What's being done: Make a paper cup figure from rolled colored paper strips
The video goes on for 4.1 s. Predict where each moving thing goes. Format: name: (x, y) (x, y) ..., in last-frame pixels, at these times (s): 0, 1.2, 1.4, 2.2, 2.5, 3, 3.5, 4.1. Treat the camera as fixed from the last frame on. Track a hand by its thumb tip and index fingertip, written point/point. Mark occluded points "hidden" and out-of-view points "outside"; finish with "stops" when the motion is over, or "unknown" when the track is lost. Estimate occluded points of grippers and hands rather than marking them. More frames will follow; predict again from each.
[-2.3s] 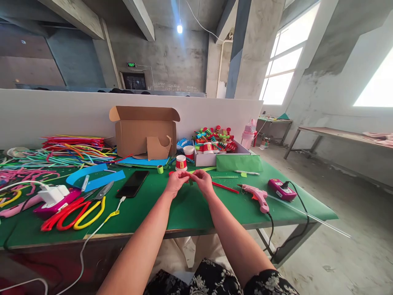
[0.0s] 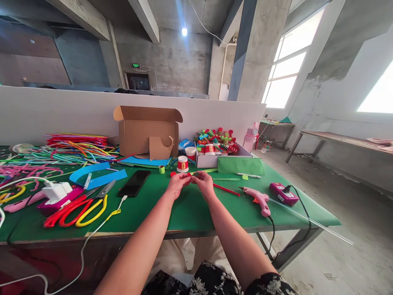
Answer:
red and green folded paper strip: (192, 177) (190, 177) (190, 177) (192, 174) (191, 175) (190, 175) (188, 161) (197, 160)
left hand: (194, 176)/(190, 176) (193, 176)/(190, 175) (193, 177)/(190, 175) (193, 175)/(191, 174) (193, 175)/(190, 175) (194, 175)/(189, 177) (191, 158)/(186, 158) (199, 162)/(197, 159)
right hand: (190, 176)/(193, 175) (192, 174)/(195, 176) (192, 175)/(195, 177) (190, 176)/(193, 175) (190, 176)/(192, 177) (188, 176)/(192, 178) (196, 153)/(190, 160) (201, 160)/(198, 162)

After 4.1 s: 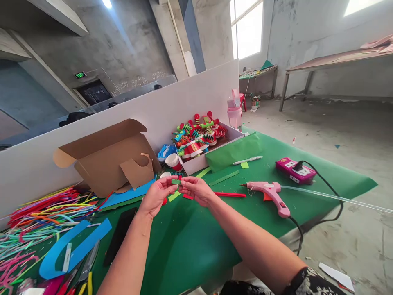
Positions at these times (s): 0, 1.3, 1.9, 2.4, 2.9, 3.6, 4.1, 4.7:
red and green folded paper strip: (176, 182) (157, 173) (164, 175) (158, 172) (160, 170) (177, 189) (174, 187) (176, 190)
left hand: (179, 184)/(177, 177) (155, 175)/(159, 177) (162, 177)/(162, 176) (157, 168)/(157, 161) (155, 172)/(164, 164) (172, 188)/(179, 184) (171, 189)/(173, 186) (173, 194)/(180, 195)

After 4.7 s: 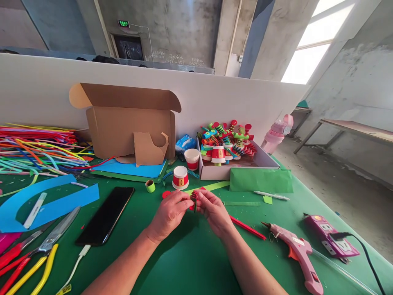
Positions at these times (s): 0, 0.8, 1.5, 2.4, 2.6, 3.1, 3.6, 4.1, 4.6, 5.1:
left hand: (188, 201)/(196, 206) (192, 201)/(190, 198) (194, 199)/(194, 201) (192, 201)/(194, 201) (190, 202)/(196, 201) (193, 199)/(191, 195) (191, 200)/(192, 199) stops
right hand: (199, 192)/(195, 192) (192, 199)/(191, 199) (191, 200)/(192, 195) (193, 199)/(192, 200) (196, 196)/(194, 197) (196, 198)/(198, 194) (191, 202)/(193, 198) (190, 200)/(193, 201) stops

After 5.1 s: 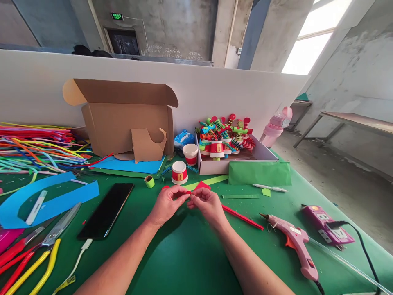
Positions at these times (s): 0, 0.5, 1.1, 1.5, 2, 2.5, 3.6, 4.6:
left hand: (190, 194)/(190, 196) (188, 196)/(195, 199) (186, 191)/(192, 187) (193, 193)/(188, 196) (190, 192)/(185, 197) (191, 192)/(187, 194) stops
right hand: (187, 195)/(192, 196) (190, 195)/(194, 197) (196, 190)/(197, 192) (193, 190)/(194, 190) (188, 195)/(192, 195) stops

